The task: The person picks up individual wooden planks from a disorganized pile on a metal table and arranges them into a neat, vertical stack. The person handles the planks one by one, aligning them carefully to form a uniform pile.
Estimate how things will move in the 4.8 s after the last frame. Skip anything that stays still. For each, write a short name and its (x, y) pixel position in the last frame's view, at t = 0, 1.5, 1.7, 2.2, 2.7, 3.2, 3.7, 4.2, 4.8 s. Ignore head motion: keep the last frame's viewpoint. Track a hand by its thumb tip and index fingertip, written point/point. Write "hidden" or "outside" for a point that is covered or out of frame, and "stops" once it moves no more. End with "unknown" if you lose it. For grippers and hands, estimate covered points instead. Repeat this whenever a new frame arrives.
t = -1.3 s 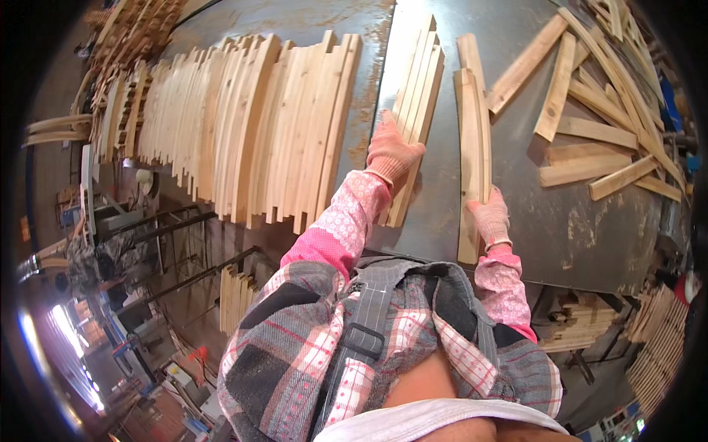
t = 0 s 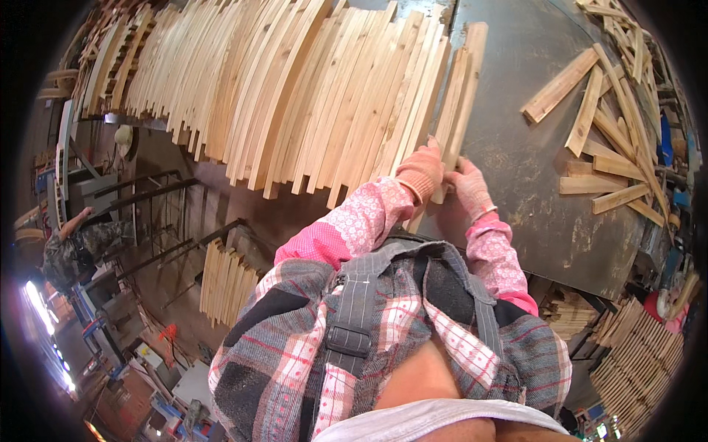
pale curved wooden plank: (466, 99) (515, 134) (566, 161) (587, 310) hidden hidden hidden hidden hidden
curved wooden plank: (445, 127) (424, 117) stops
long curved wooden plank: hidden hidden hidden hidden hidden hidden (377, 106) (390, 104) (284, 55)
left hand: (440, 164)/(426, 138) (406, 90)/(403, 72) (421, 126)/(417, 109) (505, 239)/(511, 223) (500, 276)/(491, 274) (394, 256)/(396, 269) (345, 190)/(345, 182) (369, 201)/(373, 203) (272, 140)/(259, 132)
right hand: (446, 174)/(445, 159) (474, 165)/(484, 153) (523, 208)/(528, 191) (566, 308)/(564, 307) (554, 316)/(551, 317) (596, 303)/(597, 305) (560, 200)/(563, 185) (384, 140)/(381, 145) (423, 130)/(431, 126)

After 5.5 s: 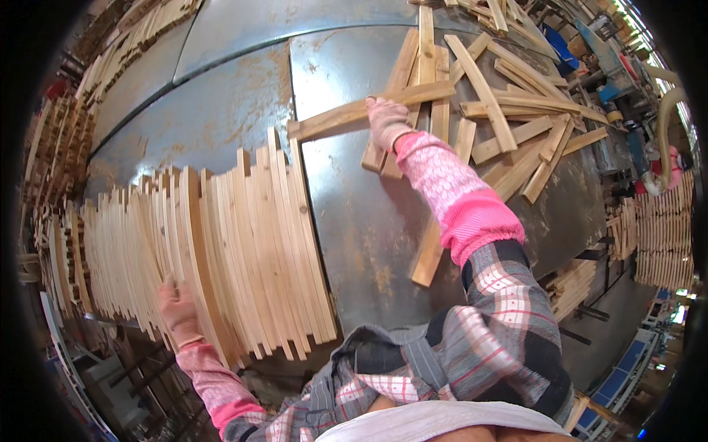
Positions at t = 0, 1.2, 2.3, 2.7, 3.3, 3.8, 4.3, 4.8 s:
long curved wooden plank: (153, 254) (153, 280) (153, 280) (153, 280) hidden hidden hidden hidden
curved wooden plank: (371, 109) (377, 114) (383, 147) (383, 147) (383, 147) (383, 147) (383, 147) (384, 138)
curved wooden plank: hidden (394, 55) (358, 108) (291, 168) (152, 272) (175, 277) stops
curved wooden plank: hidden (474, 82) (455, 100) (349, 204) (359, 205) (315, 231) stops
flat wooden plank: (427, 61) (454, 111) (432, 152) stops
curved wooden plank: hidden hidden hidden hidden (487, 113) (383, 165) (370, 163) (381, 96)
left hand: (183, 289)/(171, 280) (387, 157)/(360, 154) (372, 170)/(367, 159) (352, 213)/(328, 203) (172, 300)/(158, 298) (268, 241)/(255, 222) (358, 209)/(336, 196) (402, 227)/(367, 196)
right hand: (373, 131)/(370, 110) (442, 132)/(458, 128) (454, 127)/(462, 119) (361, 265)/(343, 232) (372, 255)/(386, 225) (404, 226)/(420, 191) (422, 205)/(422, 187) (449, 111)/(440, 98)

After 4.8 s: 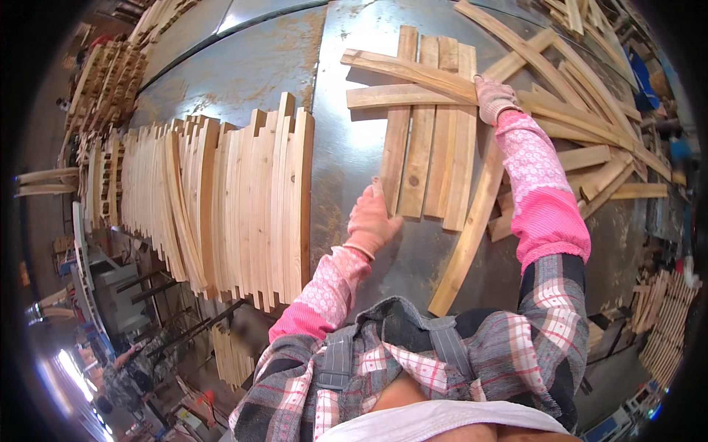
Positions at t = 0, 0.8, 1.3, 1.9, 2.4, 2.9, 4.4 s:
curved wooden plank: (397, 122) (320, 220) (305, 196) (305, 196) (305, 196) hidden hidden
curved wooden plank: (415, 74) (335, 216) (328, 199) (323, 197) stops
knotted wooden plank: (407, 96) (407, 96) (407, 96) (342, 96) (343, 141) (334, 171) (334, 171)
pair of long curved planks: hidden hidden (412, 35) (412, 35) (412, 35) (412, 35) (383, 94)
left hand: (398, 220)/(371, 178) (332, 310)/(324, 282) (371, 231)/(348, 198) (363, 216)/(355, 194) (356, 226)/(350, 210) (341, 239)/(320, 214) (340, 237)/(322, 215)
right hand: (490, 105)/(484, 89) (332, 262)/(345, 262) (458, 197)/(483, 173) (410, 110)/(417, 80) (367, 204)/(360, 194) (365, 158)/(373, 150) (377, 98)/(382, 92)

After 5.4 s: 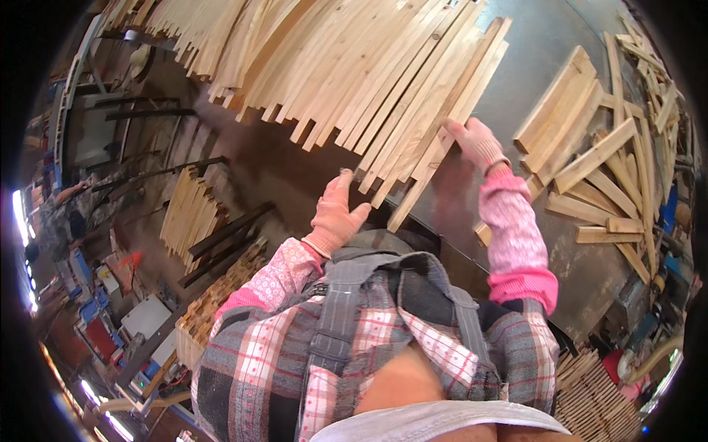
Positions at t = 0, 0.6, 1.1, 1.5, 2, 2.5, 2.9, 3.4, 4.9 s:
long tan wooden plank: (529, 190) (529, 190) (529, 190) (529, 190) (529, 190) (502, 184) (473, 141) (481, 121) hidden
pair of long curved planks: (448, 127) (475, 100) (475, 100) (475, 100) (475, 100) hidden hidden hidden hidden
bunch of short wooden planks: (560, 114) (560, 114) (550, 127) (550, 144) (499, 136) (465, 117) (460, 104) (460, 104) hidden
curved wooden plank: (595, 157) (588, 149) (569, 133) (569, 133) (569, 133) (569, 133) (569, 133) (515, 87) (478, 147)
left hand: (367, 203)/(351, 171) (490, 139)/(488, 109) (530, 143)/(518, 136) (523, 160)/(514, 156) (468, 192)/(459, 160) (442, 181)/(446, 143) (456, 180)/(462, 143) (452, 171)/(462, 141) (360, 174)/(339, 163)
right hand: (439, 129)/(446, 132) (532, 147)/(566, 149) (530, 185)/(544, 174) (529, 201)/(525, 187) (446, 202)/(449, 192) (476, 184)/(509, 176) (468, 163)/(476, 150) (539, 147)/(549, 135) (470, 158)/(476, 169)

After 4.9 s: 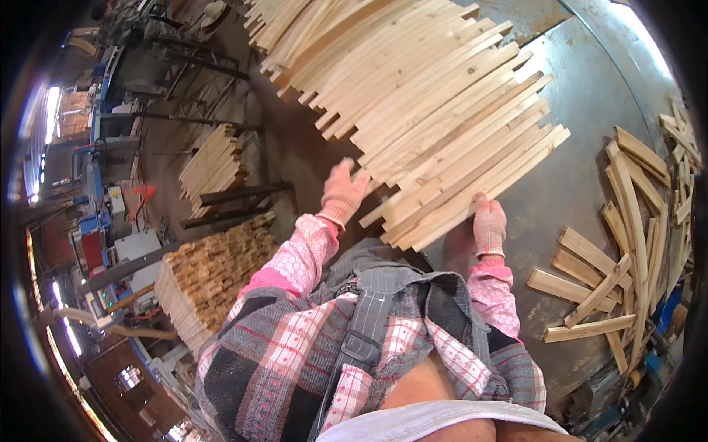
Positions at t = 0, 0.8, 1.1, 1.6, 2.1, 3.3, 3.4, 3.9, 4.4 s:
wide bundle of wooden planks: (465, 166) (502, 167) (472, 98) (390, 67) (394, 64) hidden hidden hidden hidden
flat wooden plank: hidden hidden hidden hidden hidden (594, 173) (590, 168) (555, 224) (528, 188)
long curved wooden plank: hidden hidden hidden hidden hidden (632, 224) (632, 224) (632, 224) (580, 205)
left hand: (370, 175)/(355, 160) (476, 159)/(466, 134) (432, 77)/(424, 57) (358, 36)/(359, 34) outside (454, 107)/(471, 91) (445, 100)/(465, 81) (485, 74)/(496, 50) (553, 62)/(551, 47)
right hand: (478, 194)/(481, 207) (522, 193)/(524, 208) (493, 130)/(510, 148) (406, 80)/(429, 100) (404, 77)/(419, 95) (569, 123)/(581, 122) (575, 130)/(591, 128) (539, 232)/(555, 204) (525, 204)/(542, 194)

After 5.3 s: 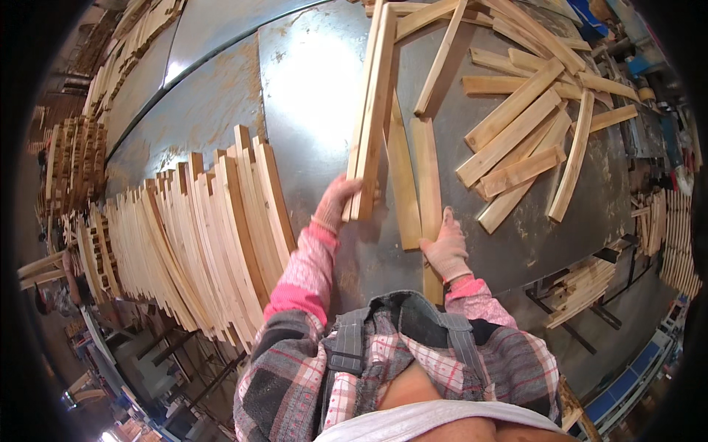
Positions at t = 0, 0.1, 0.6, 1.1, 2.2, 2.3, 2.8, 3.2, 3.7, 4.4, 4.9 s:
long pale curved plank: (363, 110) (345, 149) (303, 193) (296, 216) (290, 223) (290, 223) (290, 223) (290, 223) hidden hidden hidden
long knotted wooden plank: (377, 113) (354, 164) (307, 242) (289, 245) (296, 230) (296, 230) (296, 230) (296, 230) hidden hidden hidden
flat wooden plank: (403, 171) (403, 171) (403, 171) (403, 171) (403, 171) (403, 171) (402, 162) (326, 215) stops
long curved wooden plank: (429, 204) (436, 206) (425, 220) (368, 187) (324, 117) (328, 127) (315, 223) (315, 223) hidden hidden hidden
curved wooden plank: (440, 57) (440, 57) (440, 57) (440, 57) (440, 57) (440, 57) (440, 57) (440, 57) (338, 192) hidden hidden
flat tan wooden plank: hidden hidden hidden hidden hidden hidden hidden hidden hidden (463, 72) (427, 169)
left hand: (363, 181)/(372, 173) (348, 227)/(366, 217) (341, 286)/(345, 271) (354, 298)/(353, 287) (338, 262)/(317, 235) (340, 262)/(318, 234) (341, 259)/(310, 234) (334, 235)/(298, 215) (334, 229)/(297, 209) (332, 235)/(305, 209) (334, 243)/(307, 216)
right hand: (424, 243)/(452, 207) (435, 235)/(462, 201) (453, 257)/(463, 225) (388, 220)/(404, 187) (369, 173)/(374, 151) (374, 179)/(378, 158) (396, 206)/(415, 173) (354, 199)/(360, 187) (370, 220)/(372, 205) (447, 63)/(458, 58) (440, 94)/(441, 87)

